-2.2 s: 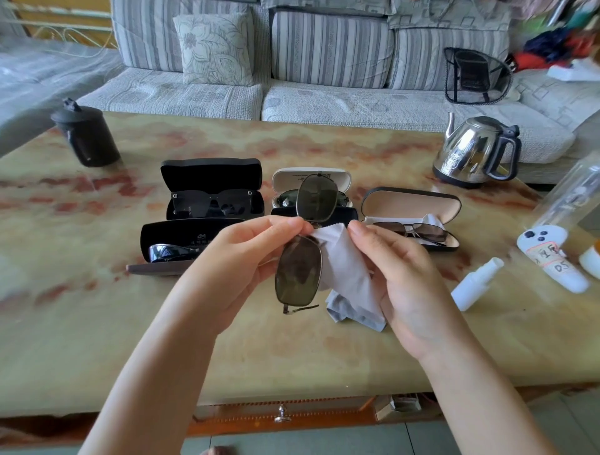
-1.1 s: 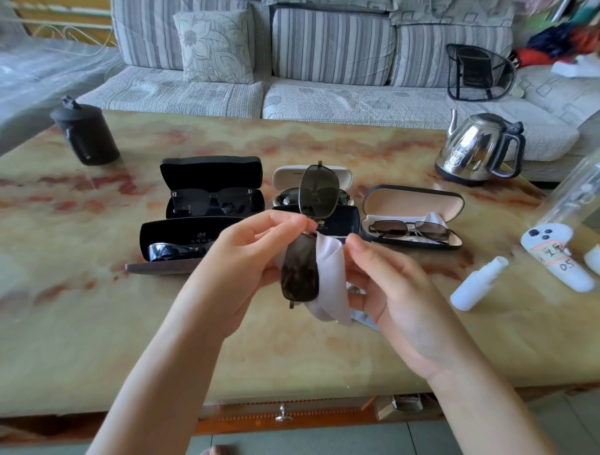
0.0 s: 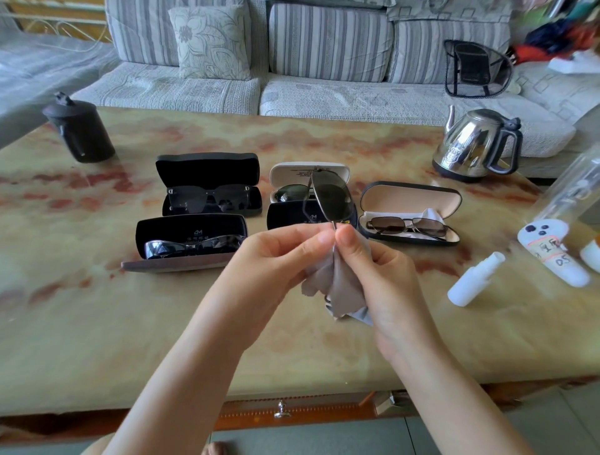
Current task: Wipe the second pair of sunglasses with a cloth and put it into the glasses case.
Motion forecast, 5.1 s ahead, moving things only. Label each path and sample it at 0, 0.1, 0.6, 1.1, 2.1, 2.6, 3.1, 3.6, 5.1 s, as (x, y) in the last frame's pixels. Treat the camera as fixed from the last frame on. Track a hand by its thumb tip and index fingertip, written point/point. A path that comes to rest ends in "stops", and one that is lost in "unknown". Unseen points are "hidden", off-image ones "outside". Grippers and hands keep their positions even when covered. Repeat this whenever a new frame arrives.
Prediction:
thin metal-framed sunglasses with green-brown lenses: (336, 231) (337, 232) (339, 226) (355, 225) (347, 222) (348, 226) (313, 206) (352, 228) (311, 207)
pale lilac cleaning cloth: (339, 277) (341, 277) (337, 264) (354, 255) (345, 262) (346, 263) (324, 273) (349, 265) (325, 276)
left hand: (334, 236)/(354, 240) (346, 253)/(356, 239) (340, 268)/(342, 230) (354, 265)/(363, 243) (332, 226)/(353, 232) (342, 234)/(371, 242) (307, 207)/(322, 204) (344, 226)/(358, 247) (308, 206)/(323, 202)
right hand: (336, 233)/(315, 262) (341, 233)/(316, 262) (334, 251)/(325, 268) (351, 245)/(339, 260) (344, 236)/(325, 257) (344, 233)/(331, 263) (322, 277)/(314, 278) (346, 233)/(326, 252) (329, 254)/(317, 282)

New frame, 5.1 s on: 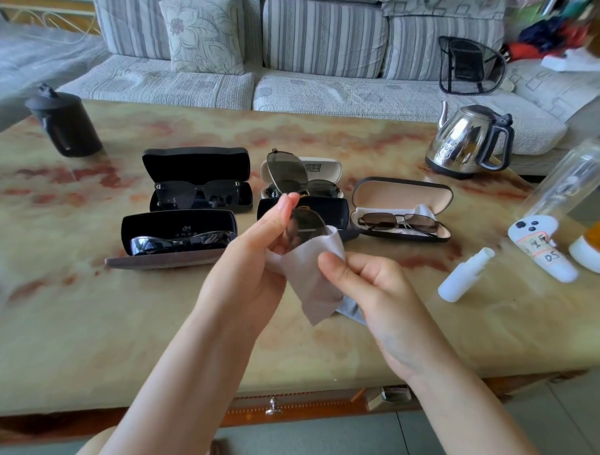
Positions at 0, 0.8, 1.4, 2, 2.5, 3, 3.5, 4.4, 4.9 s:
thin metal-framed sunglasses with green-brown lenses: (298, 202) (334, 224) (309, 208) (316, 213) (306, 221) (342, 252) (341, 254) (345, 254) (348, 251)
pale lilac cleaning cloth: (312, 272) (331, 265) (316, 277) (331, 258) (328, 267) (341, 237) (338, 243) (340, 248) (351, 207)
left hand: (294, 201)/(310, 196) (337, 223)/(352, 241) (306, 206)/(324, 222) (311, 209)/(329, 223) (311, 206)/(316, 230) (340, 244)/(345, 260) (330, 247)/(343, 258) (339, 244)/(353, 251) (350, 248)/(354, 266)
right hand: (315, 249)/(305, 278) (325, 241)/(306, 254) (306, 275)/(305, 268) (344, 231)/(324, 270) (344, 246)/(325, 276) (343, 238)/(330, 246) (350, 230)/(338, 235) (345, 237)/(334, 233) (356, 178)/(346, 189)

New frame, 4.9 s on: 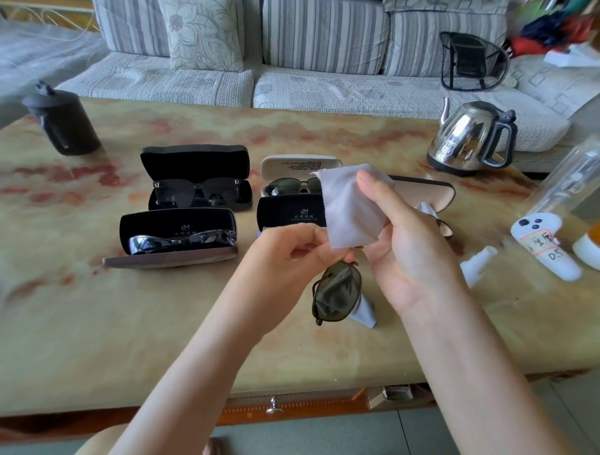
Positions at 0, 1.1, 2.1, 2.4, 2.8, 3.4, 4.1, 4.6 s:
thin metal-framed sunglasses with green-brown lenses: (349, 250) (341, 245) (345, 244) (337, 240) (340, 240) (341, 247) (334, 242) (324, 232)
pale lilac cleaning cloth: (352, 205) (342, 239) (356, 202) (343, 226) (345, 233) (371, 205) (380, 211) (377, 220)
left hand: (350, 247)/(355, 266) (326, 241)/(333, 259) (335, 234)/(343, 248) (320, 229)/(328, 249) (319, 232)/(328, 246) (332, 237)/(339, 257) (329, 229)/(338, 246) (315, 219)/(325, 234)
right hand: (356, 176)/(347, 187) (345, 233)/(328, 235) (367, 193)/(345, 202) (344, 207)/(333, 243) (348, 230)/(345, 226) (376, 170)/(382, 219) (385, 180)/(398, 224) (386, 198)/(403, 243)

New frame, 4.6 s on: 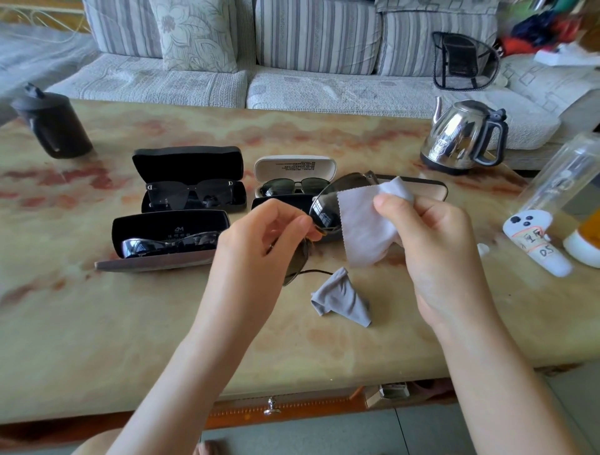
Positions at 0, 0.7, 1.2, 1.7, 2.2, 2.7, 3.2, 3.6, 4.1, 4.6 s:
thin metal-framed sunglasses with green-brown lenses: (317, 233) (305, 228) (310, 232) (327, 240) (330, 241) (324, 249) (343, 246) (343, 250) (323, 242) (332, 253)
pale lilac cleaning cloth: (369, 220) (394, 218) (329, 184) (340, 225) (375, 220) (332, 239) (356, 234) (353, 243) (384, 227) (340, 248)
left hand: (308, 219)/(317, 234) (293, 212)/(304, 231) (303, 221)/(311, 236) (322, 226)/(325, 233) (324, 226)/(327, 236) (315, 225)/(315, 236) (333, 273)/(338, 207) (332, 273)/(337, 230) (309, 261)/(313, 216) (321, 269)/(328, 236)
right hand: (377, 197)/(395, 241) (405, 198)/(380, 215) (331, 186)/(318, 212) (329, 229)/(346, 258) (369, 262)/(396, 271) (314, 260)/(319, 266) (345, 243)/(350, 262) (330, 257)/(339, 266) (384, 276)/(384, 277) (322, 282)/(339, 279)

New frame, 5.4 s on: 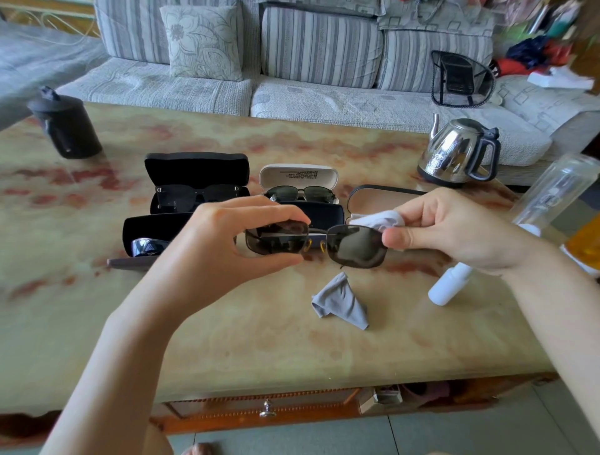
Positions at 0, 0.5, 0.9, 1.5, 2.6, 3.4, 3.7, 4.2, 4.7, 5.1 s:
thin metal-framed sunglasses with green-brown lenses: (317, 240) (304, 227) (301, 223) (303, 216) (312, 194) (305, 189) (301, 194) (304, 220) (302, 228) (302, 227)
pale lilac cleaning cloth: (379, 221) (377, 286) stops
left hand: (299, 262)/(308, 226) (290, 250)/(297, 214) (288, 243)/(293, 208) (293, 236)/(295, 198) (283, 214)/(264, 162) (281, 202)/(271, 158) (278, 191)/(270, 177) (266, 203)/(269, 225) (267, 212)/(255, 239) (268, 211)/(258, 235)
right hand: (377, 249)/(360, 244) (371, 256)/(366, 259) (383, 215)/(362, 215) (383, 227)/(371, 220) (386, 203)/(368, 198) (364, 196)/(355, 192) (350, 198)/(343, 196) (349, 218)/(343, 218) (345, 226)/(340, 231) (349, 221)/(338, 225)

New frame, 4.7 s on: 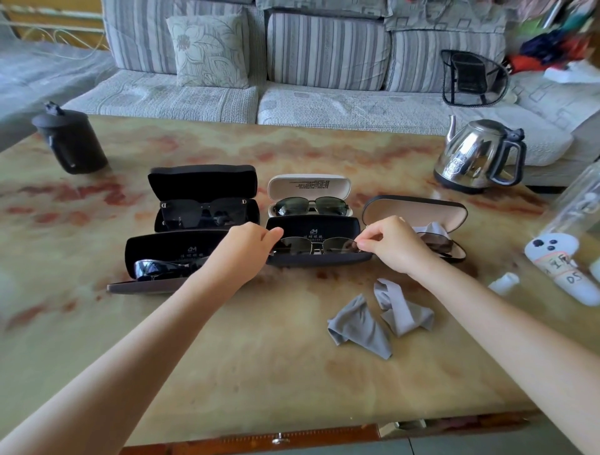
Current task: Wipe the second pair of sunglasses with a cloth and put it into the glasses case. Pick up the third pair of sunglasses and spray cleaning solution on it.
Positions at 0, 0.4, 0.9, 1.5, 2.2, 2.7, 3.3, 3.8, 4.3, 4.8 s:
wraparound sunglasses with dark blue-grey lenses: (180, 268) (180, 268) (180, 268) (180, 268) (177, 262) (178, 244) (183, 254) (260, 240) (306, 310) (348, 331)
left hand: (277, 228)/(265, 256) (278, 226)/(267, 253) (240, 206)/(251, 212) (142, 273)/(148, 245) (160, 281)/(141, 225) (178, 275)/(165, 218) (200, 288)/(193, 221) (256, 286)/(234, 211) (303, 268)/(322, 301) (327, 295)/(342, 314)
right hand: (361, 239)/(355, 245) (365, 235)/(353, 238) (335, 217)/(319, 220) (232, 238)/(220, 240) (237, 230)/(234, 236) (263, 216)/(255, 226) (340, 209)/(314, 214) (398, 208)/(367, 203) (372, 200)/(350, 217) (416, 214)/(405, 207)

